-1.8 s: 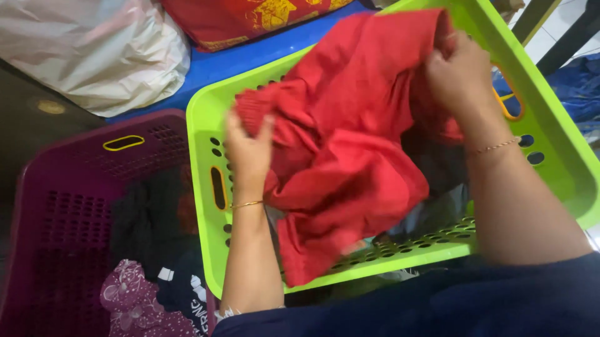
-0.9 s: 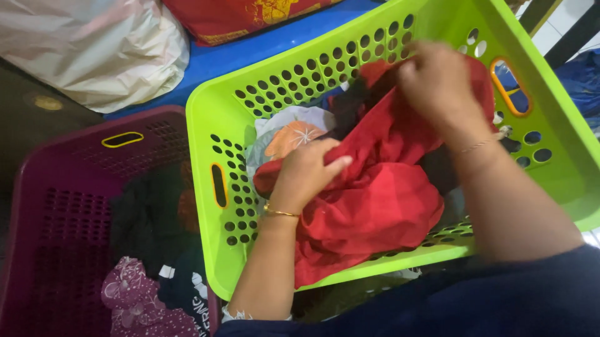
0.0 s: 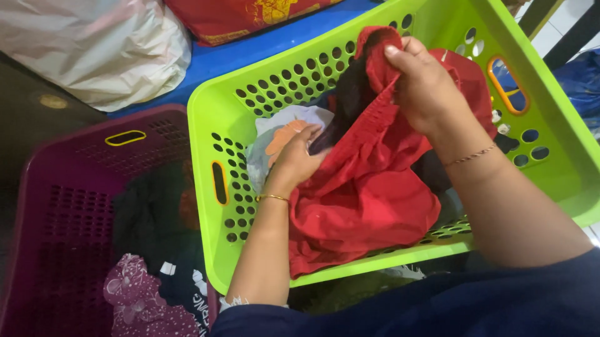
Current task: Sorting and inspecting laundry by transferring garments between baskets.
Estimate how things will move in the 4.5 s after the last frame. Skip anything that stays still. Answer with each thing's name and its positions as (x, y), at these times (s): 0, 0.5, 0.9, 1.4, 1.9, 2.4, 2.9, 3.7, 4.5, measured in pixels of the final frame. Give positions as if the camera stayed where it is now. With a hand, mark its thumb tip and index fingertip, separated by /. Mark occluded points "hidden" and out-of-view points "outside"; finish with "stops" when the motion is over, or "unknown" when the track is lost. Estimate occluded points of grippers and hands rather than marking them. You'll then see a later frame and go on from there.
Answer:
red shorts with black trim: (375, 168) (386, 161) (382, 155) (367, 168) (362, 164) (361, 180) (373, 182) (362, 174) (364, 169)
left hand: (331, 150)/(322, 126) (347, 146)/(325, 99) (340, 130)/(333, 134) (282, 99)/(281, 97) (278, 106)/(265, 105) (350, 134)/(336, 106) (372, 163)/(343, 146) (349, 157)/(336, 148) (334, 152)/(322, 151)
right hand: (386, 51)/(390, 51) (380, 59)/(383, 77) (394, 44)/(396, 58) (356, 78)/(363, 89) (391, 58)/(398, 64) (344, 87)/(352, 84) (364, 123)/(341, 92) (432, 26)/(427, 27) (440, 33)/(444, 38)

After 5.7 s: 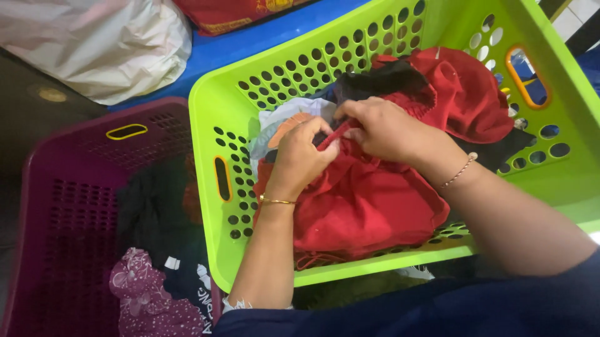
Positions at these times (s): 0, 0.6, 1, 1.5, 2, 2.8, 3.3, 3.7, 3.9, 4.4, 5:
red shorts with black trim: (375, 178) (369, 162) (346, 153) (370, 164) (370, 171) (366, 162) (366, 164) (367, 161) (365, 162) (374, 148) (379, 174)
left hand: (341, 144)/(332, 135) (328, 127)/(320, 120) (254, 90)/(232, 82) (311, 122)/(296, 113) (321, 125)/(322, 103) (301, 119)/(309, 103) (323, 112)/(318, 105) (311, 111)/(298, 97) (310, 111)/(295, 93) (311, 112)/(305, 98) (318, 111)/(309, 102)
right hand: (347, 134)/(343, 119) (377, 75)/(376, 70) (394, 50)/(400, 43) (360, 92)/(363, 80) (339, 123)/(340, 103) (393, 83)/(392, 67) (382, 91)/(388, 73) (382, 91)/(394, 75) (385, 77)/(398, 68) (416, 29)/(425, 13) (341, 108)/(346, 87)

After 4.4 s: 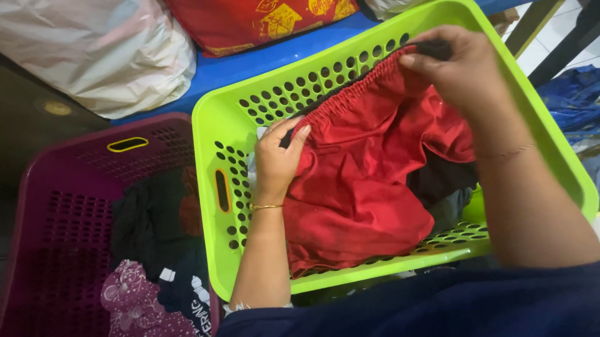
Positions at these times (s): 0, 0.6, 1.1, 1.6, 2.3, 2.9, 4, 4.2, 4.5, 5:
red shorts with black trim: (366, 164) (371, 188) (356, 199) (370, 192) (373, 174) (364, 178) (365, 161) (377, 175) (381, 185) (347, 163)
left hand: (309, 130)/(304, 118) (315, 129)/(306, 121) (295, 126)/(286, 124) (315, 127)/(303, 111) (353, 165)/(331, 132) (305, 122)/(305, 116) (304, 127)/(302, 121) (355, 153)/(329, 124) (340, 146)/(309, 124) (250, 117)/(260, 116)
right hand: (402, 61)/(409, 48) (336, 127)/(340, 109) (334, 151)/(325, 135) (331, 147)/(329, 120) (352, 101)/(368, 84) (354, 103)/(358, 77) (419, 60)/(432, 30) (381, 82)/(393, 48) (323, 145)/(321, 98) (365, 126)/(361, 91)

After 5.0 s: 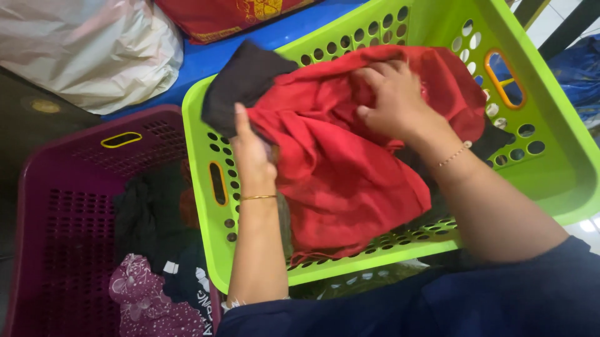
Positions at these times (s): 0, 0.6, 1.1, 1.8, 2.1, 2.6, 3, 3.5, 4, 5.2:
red shorts with black trim: (342, 150) (328, 149) (317, 140) (343, 94) (343, 121) (344, 57) (351, 114) (354, 102) (355, 115) (338, 110)
left hand: (238, 106)/(250, 105) (229, 114)/(249, 104) (215, 110)/(245, 119) (233, 108)/(262, 106) (231, 116)/(259, 111) (222, 114)/(263, 105) (225, 120)/(256, 111) (273, 105)/(277, 110) (281, 130)/(266, 133) (261, 108)/(220, 91)
right hand: (361, 110)/(355, 73) (388, 69)/(382, 58) (312, 226)/(308, 176) (391, 106)/(382, 102) (331, 197)/(324, 192) (454, 33)/(434, 5) (352, 172)/(350, 172) (321, 145)/(315, 117) (322, 179)/(314, 163) (424, 68)/(434, 62)

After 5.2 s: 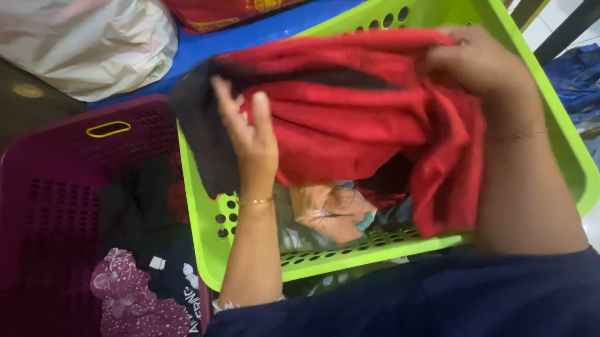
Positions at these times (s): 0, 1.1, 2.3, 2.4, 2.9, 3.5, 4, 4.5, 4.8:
red shorts with black trim: (337, 108) (346, 115) (344, 125) (350, 112) (336, 97) (370, 71) (379, 108) (368, 113) (364, 115)
left hand: (259, 102)/(217, 83) (358, 183)/(351, 144) (266, 137)/(271, 121) (262, 130)/(267, 113) (339, 164)/(309, 96) (316, 110)/(301, 82) (363, 169)/(362, 131) (376, 170)/(355, 146) (351, 176)/(326, 133)
right hand: (424, 68)/(434, 63) (424, 98)/(398, 54) (342, 131)/(345, 83) (316, 183)/(306, 111) (379, 85)/(371, 68) (415, 78)/(416, 67) (447, 59)/(455, 56) (370, 84)/(391, 56) (385, 103)/(404, 80)

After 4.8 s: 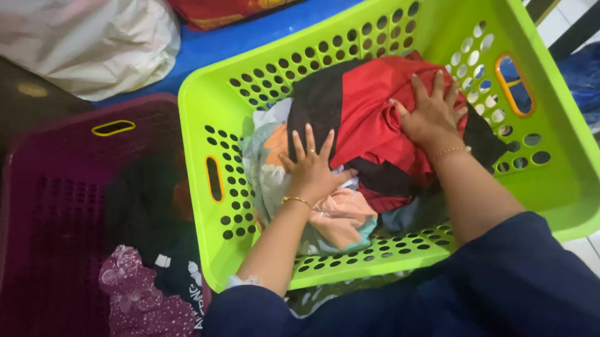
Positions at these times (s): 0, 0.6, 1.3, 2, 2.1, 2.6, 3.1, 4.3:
red shorts with black trim: (370, 112) (370, 99) (368, 99) (392, 109) stops
navy garment with white lettering: (181, 284) (181, 284) (181, 284) (181, 284) (181, 284) (183, 267) (175, 269) (160, 219)
left hand: (356, 174)/(331, 129) (351, 160)/(332, 122) (351, 156)/(331, 121) (175, 239)/(157, 215) (161, 248)/(140, 228) (188, 264)/(169, 266) (190, 268)/(176, 267) (121, 203)/(125, 198)
right hand: (393, 99)/(413, 75) (384, 89)/(404, 70) (383, 83)/(399, 65) (262, 137)/(271, 125) (247, 144)/(255, 131) (156, 254)/(161, 249) (168, 239)/(166, 239) (122, 201)/(141, 179)

